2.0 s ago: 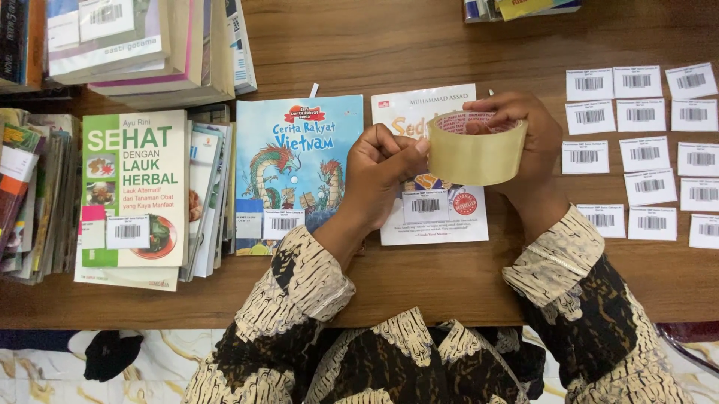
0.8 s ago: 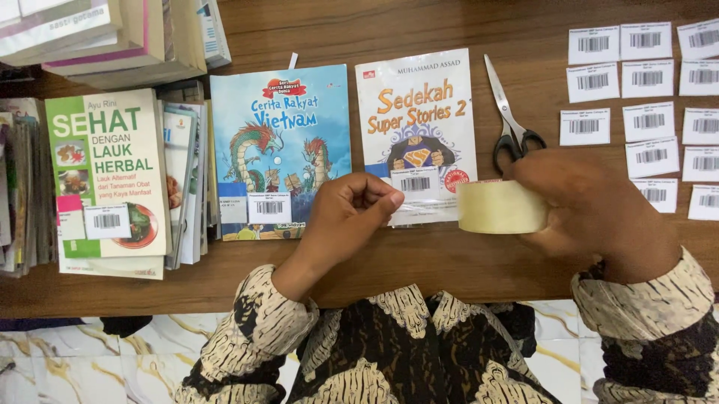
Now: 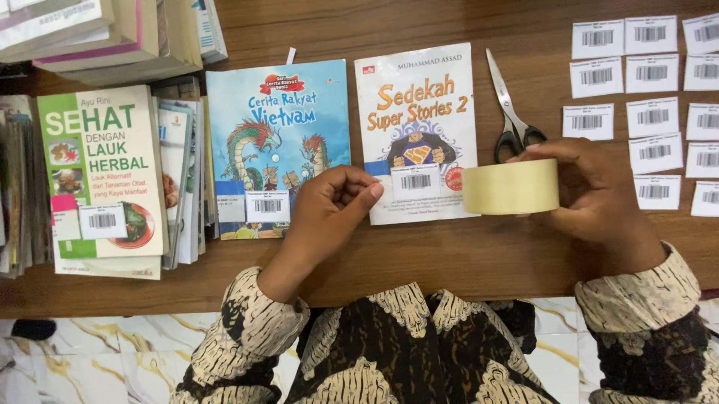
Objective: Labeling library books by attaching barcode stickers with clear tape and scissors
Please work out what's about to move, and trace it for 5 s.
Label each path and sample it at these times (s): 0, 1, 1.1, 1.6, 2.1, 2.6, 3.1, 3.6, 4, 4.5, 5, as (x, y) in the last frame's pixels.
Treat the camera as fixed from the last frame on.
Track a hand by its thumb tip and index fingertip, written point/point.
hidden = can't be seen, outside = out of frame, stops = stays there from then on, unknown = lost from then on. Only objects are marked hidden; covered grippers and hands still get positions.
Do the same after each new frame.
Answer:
roll of clear tape: (510, 187) (514, 193) (514, 194) (511, 199) (511, 203) (527, 194) (521, 198) (519, 193) (517, 193) (514, 195) (512, 197)
left hand: (377, 192)/(377, 189) (377, 199)/(373, 201) (375, 198)/(372, 201) (370, 197)/(368, 200) (368, 195)/(367, 197) (370, 197)/(367, 198) (373, 196)/(368, 200) (375, 195)/(371, 200) stops
right hand: (525, 217)/(532, 155) (525, 239)/(540, 165) (523, 238)/(537, 169) (515, 239)/(521, 172) (523, 235)/(531, 172) (524, 233)/(535, 166) (522, 237)/(520, 171) (519, 232)/(516, 166) (514, 233)/(511, 169) (513, 232)/(509, 170) (510, 236)/(507, 173)

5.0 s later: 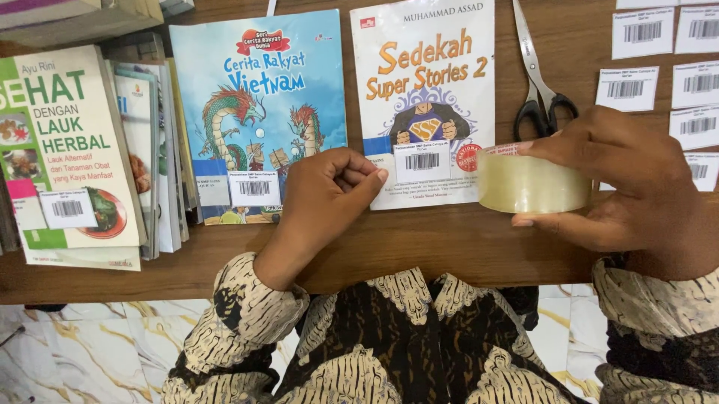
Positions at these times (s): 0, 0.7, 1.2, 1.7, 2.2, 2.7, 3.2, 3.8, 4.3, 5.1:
roll of clear tape: (534, 180) (526, 178) (528, 179) (533, 180) (534, 180) (542, 182) (547, 186) (548, 183) (591, 180) (591, 180)
black-handled scissors: (538, 85) (538, 85) (538, 85) (538, 85) (538, 85) (538, 85) (538, 85) (538, 85) (538, 85) (540, 114)
left hand: (379, 177)/(373, 181) (383, 179)/(376, 181) (385, 176)/(369, 175) (384, 183)/(362, 157) (451, 235)/(418, 165) (410, 227)/(349, 161) (488, 248)/(432, 153) (506, 259)/(450, 145) (501, 247)/(464, 147) (546, 105)/(545, 100)
right hand: (526, 224)/(530, 151) (506, 218)/(513, 147) (495, 221)/(513, 151) (498, 215)/(520, 144) (502, 207)/(527, 140) (507, 206)/(531, 143) (503, 214)/(541, 139) (516, 207)/(555, 141) (596, 143)/(587, 131) (571, 157)/(576, 132)

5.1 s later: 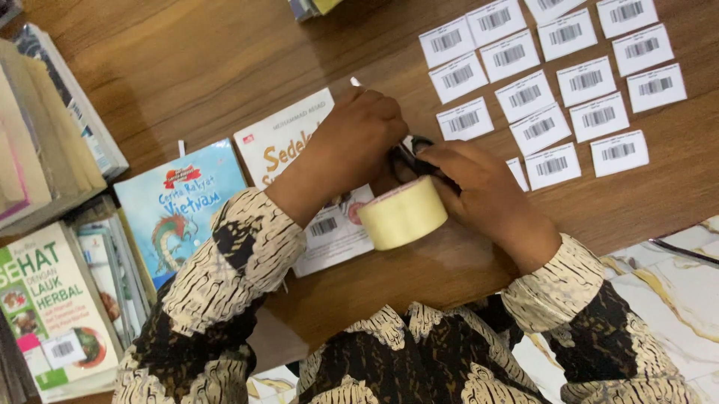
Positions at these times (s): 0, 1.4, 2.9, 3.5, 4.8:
roll of clear tape: (402, 213) (402, 213) (404, 182) (413, 173) (401, 60)
black-handled scissors: (402, 147) (417, 272) (400, 240) (398, 245) (415, 111)
left hand: (397, 141)/(395, 138) (343, 219)/(354, 191) (393, 224)/(386, 176) (401, 217)/(398, 167) (362, 128)/(334, 59)
right hand: (428, 174)/(421, 155) (416, 312)/(431, 270) (387, 268)/(411, 252) (387, 280)/(411, 242) (408, 160)/(417, 126)

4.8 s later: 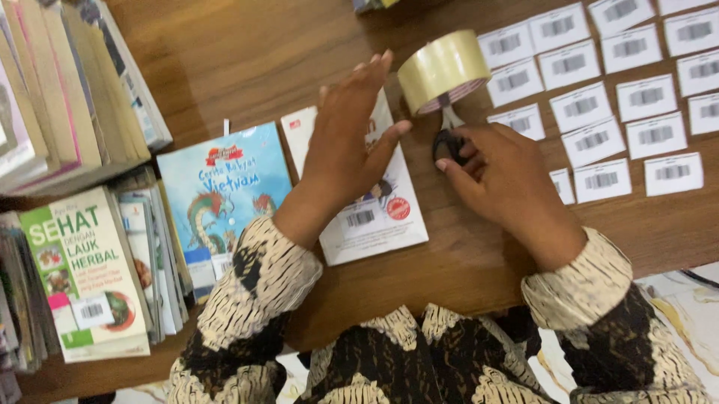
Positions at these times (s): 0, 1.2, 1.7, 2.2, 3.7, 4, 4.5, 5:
left hand: (403, 132)/(386, 64) (346, 268)/(321, 175) (352, 277)/(315, 169) (350, 272)/(318, 170) (353, 279)/(319, 171) (353, 278)/(319, 170) (353, 278)/(318, 170) (349, 239)/(306, 166)
right hand: (444, 167)/(454, 136) (354, 283)/(388, 195) (340, 280)/(368, 191) (337, 292)/(327, 216) (356, 212)/(363, 214) (352, 212)/(358, 213) (342, 215)/(351, 216) (390, 198)/(394, 186)

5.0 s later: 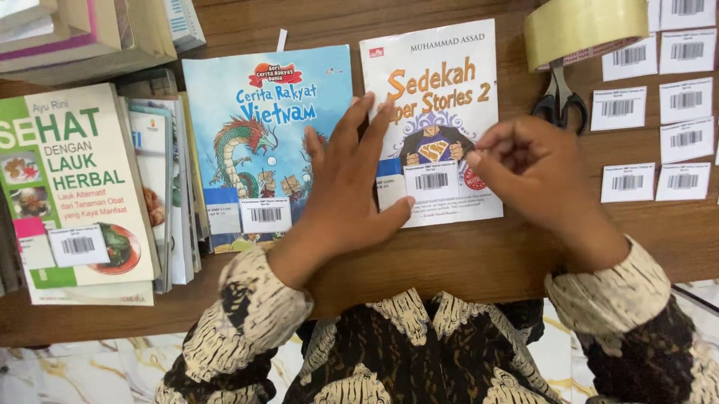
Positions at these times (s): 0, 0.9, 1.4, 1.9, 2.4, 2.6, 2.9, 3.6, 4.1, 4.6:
white Sedekah Super Stories 2 book: (431, 125) (431, 125) (431, 125) (431, 125) (431, 125) (425, 122) (429, 125) (404, 130) (265, 157) (249, 170)
left hand: (411, 201)/(387, 104) (426, 170)/(360, 37) (443, 161)/(392, 24) (454, 159)/(412, 18) (426, 152)/(402, 85) (420, 194)/(409, 103) (429, 227)/(387, 93) (333, 177)/(310, 128) (262, 223)/(220, 166) (278, 239)/(241, 175)
right hand: (473, 164)/(482, 152) (477, 200)/(495, 152) (476, 200)/(492, 152) (475, 200)/(492, 154) (464, 185)/(504, 127) (441, 173)/(497, 128) (489, 162)/(494, 125) (447, 184)/(476, 126) (312, 215)/(330, 147) (297, 222)/(307, 154)

